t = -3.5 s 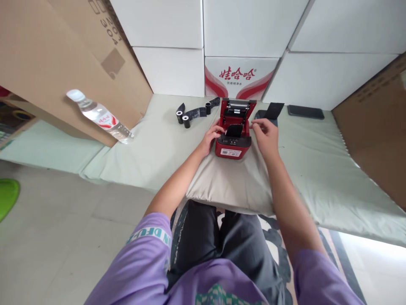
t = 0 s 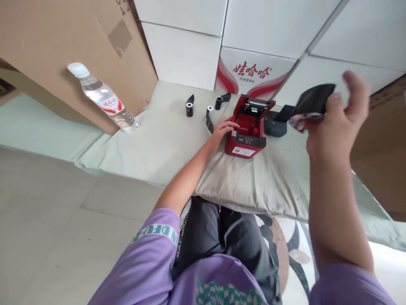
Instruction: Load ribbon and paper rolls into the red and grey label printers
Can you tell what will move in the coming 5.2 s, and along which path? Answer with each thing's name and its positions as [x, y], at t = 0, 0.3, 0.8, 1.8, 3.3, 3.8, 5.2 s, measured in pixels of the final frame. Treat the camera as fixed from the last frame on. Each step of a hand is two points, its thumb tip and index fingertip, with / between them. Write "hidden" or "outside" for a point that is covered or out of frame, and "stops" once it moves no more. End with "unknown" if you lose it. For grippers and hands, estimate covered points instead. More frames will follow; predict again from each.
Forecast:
black roll with white core: [312, 105] [289, 118] [277, 124] [263, 121] [248, 135] hidden hidden
left hand: [233, 129]/[238, 128] [232, 129]/[237, 127] [232, 129]/[237, 128] [233, 129]/[238, 128] [244, 138]/[242, 138] [247, 136]/[241, 137] [242, 138]/[238, 123]
right hand: [328, 98]/[339, 74] [303, 114]/[288, 106] [280, 119]/[267, 118] [256, 123]/[256, 119] [276, 109]/[274, 102] [272, 124]/[265, 119] [244, 154]/[260, 133]

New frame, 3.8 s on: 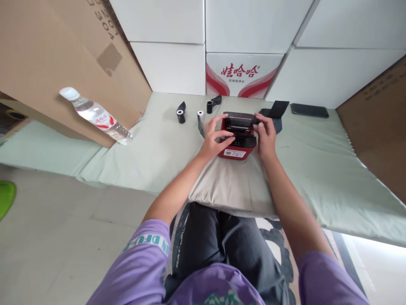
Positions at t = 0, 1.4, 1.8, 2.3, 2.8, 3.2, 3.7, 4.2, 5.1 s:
red label printer: [237, 140] [238, 137] [244, 100] [243, 108] stops
grey label printer: [273, 121] [273, 121] [273, 121] [273, 121] [270, 119] [252, 136] [238, 141] [238, 144] [235, 147]
left hand: [235, 137]/[231, 138] [232, 140]/[227, 125] [235, 99]/[232, 87] [231, 104]/[231, 94] [233, 134]/[234, 122] [232, 128]/[238, 124] [227, 130]/[230, 127] [226, 134]/[228, 128] [224, 130]/[229, 129]
right hand: [259, 123]/[255, 118] [236, 156]/[251, 132] [240, 114]/[252, 101] [242, 120]/[253, 107] [258, 128]/[280, 117] [242, 143]/[267, 128] [228, 150]/[253, 132] [252, 138]/[254, 128] [245, 136]/[247, 129]

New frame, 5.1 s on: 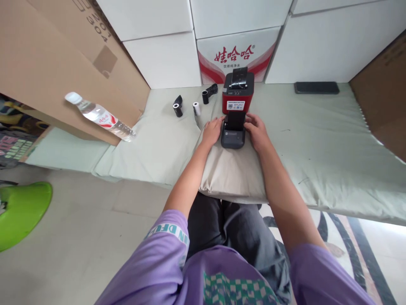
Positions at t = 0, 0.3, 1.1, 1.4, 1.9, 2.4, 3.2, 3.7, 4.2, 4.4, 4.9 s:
black roll with white core: hidden hidden hidden [244, 126] [234, 121] [216, 90] [174, 97] [187, 106] hidden hidden hidden
left hand: [220, 119]/[226, 118] [224, 122]/[228, 124] [235, 134]/[242, 132] [234, 134]/[240, 135] [230, 126]/[235, 124] [216, 91]/[217, 80] [177, 94]/[172, 98] [186, 106]/[186, 104] [188, 95]/[185, 96] [188, 87]/[188, 89] [183, 85]/[185, 88]
right hand: [241, 123]/[245, 115] [252, 111]/[248, 124] [252, 112]/[247, 123] [253, 112]/[249, 124] [250, 112]/[244, 120] unknown

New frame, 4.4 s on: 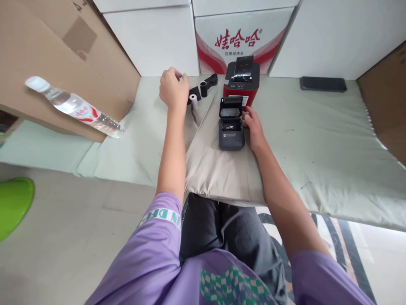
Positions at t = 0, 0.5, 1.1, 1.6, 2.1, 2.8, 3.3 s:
grey label printer: [232, 134] [230, 134] [235, 136] [235, 139] [234, 140] [234, 145] [235, 146]
black roll with white core: [173, 102] [173, 102] [173, 102] [172, 102] [163, 85] [236, 126] [241, 131]
left hand: [183, 76]/[183, 79] [178, 73]/[179, 77] [158, 78]/[160, 80] [169, 97]/[166, 90] [186, 86]/[180, 81] [231, 133]/[243, 129] [234, 134]/[240, 134]
right hand: [245, 112]/[241, 106] [227, 130]/[231, 113] [238, 121]/[241, 118] [247, 113]/[242, 120] [241, 118]/[238, 120] [243, 116]/[238, 120] [247, 111]/[240, 119]

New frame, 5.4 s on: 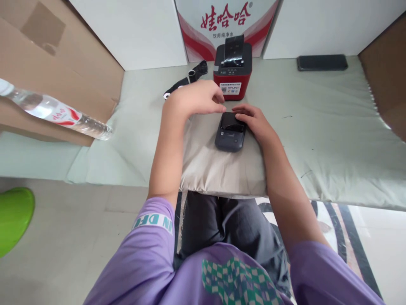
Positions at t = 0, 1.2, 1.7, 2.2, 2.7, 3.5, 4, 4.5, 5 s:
red label printer: [232, 72] [232, 72] [232, 72] [232, 72] [232, 72] [234, 74] [234, 94] [232, 102] [231, 102]
grey label printer: [231, 133] [234, 135] [236, 132] [249, 112] [263, 91] [267, 93] stops
left hand: [224, 110]/[223, 108] [212, 100]/[209, 112] [209, 100]/[208, 110] [210, 99]/[209, 110] [212, 101]/[210, 111] [220, 68]/[219, 64] unknown
right hand: [233, 116]/[232, 111] [223, 148]/[252, 126] [220, 142]/[255, 121] unknown

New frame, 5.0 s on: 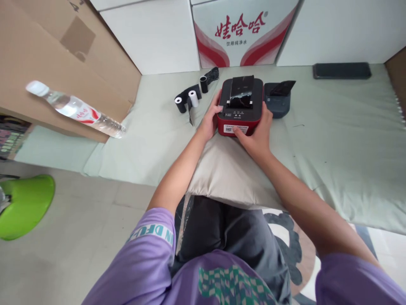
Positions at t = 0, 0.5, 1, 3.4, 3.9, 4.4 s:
red label printer: [240, 108] [240, 108] [241, 111] hidden [242, 99] [245, 104]
black roll with white core: hidden hidden [242, 96] [203, 99] [196, 101] [185, 104]
black roll with white core: [180, 104] [180, 104] [180, 104] [180, 104] [180, 104] [167, 62]
right hand: [233, 129]/[261, 100] [232, 130]/[263, 99] [238, 127]/[265, 98] [203, 103]/[199, 99] [180, 98]/[185, 89] [177, 77]/[173, 66]

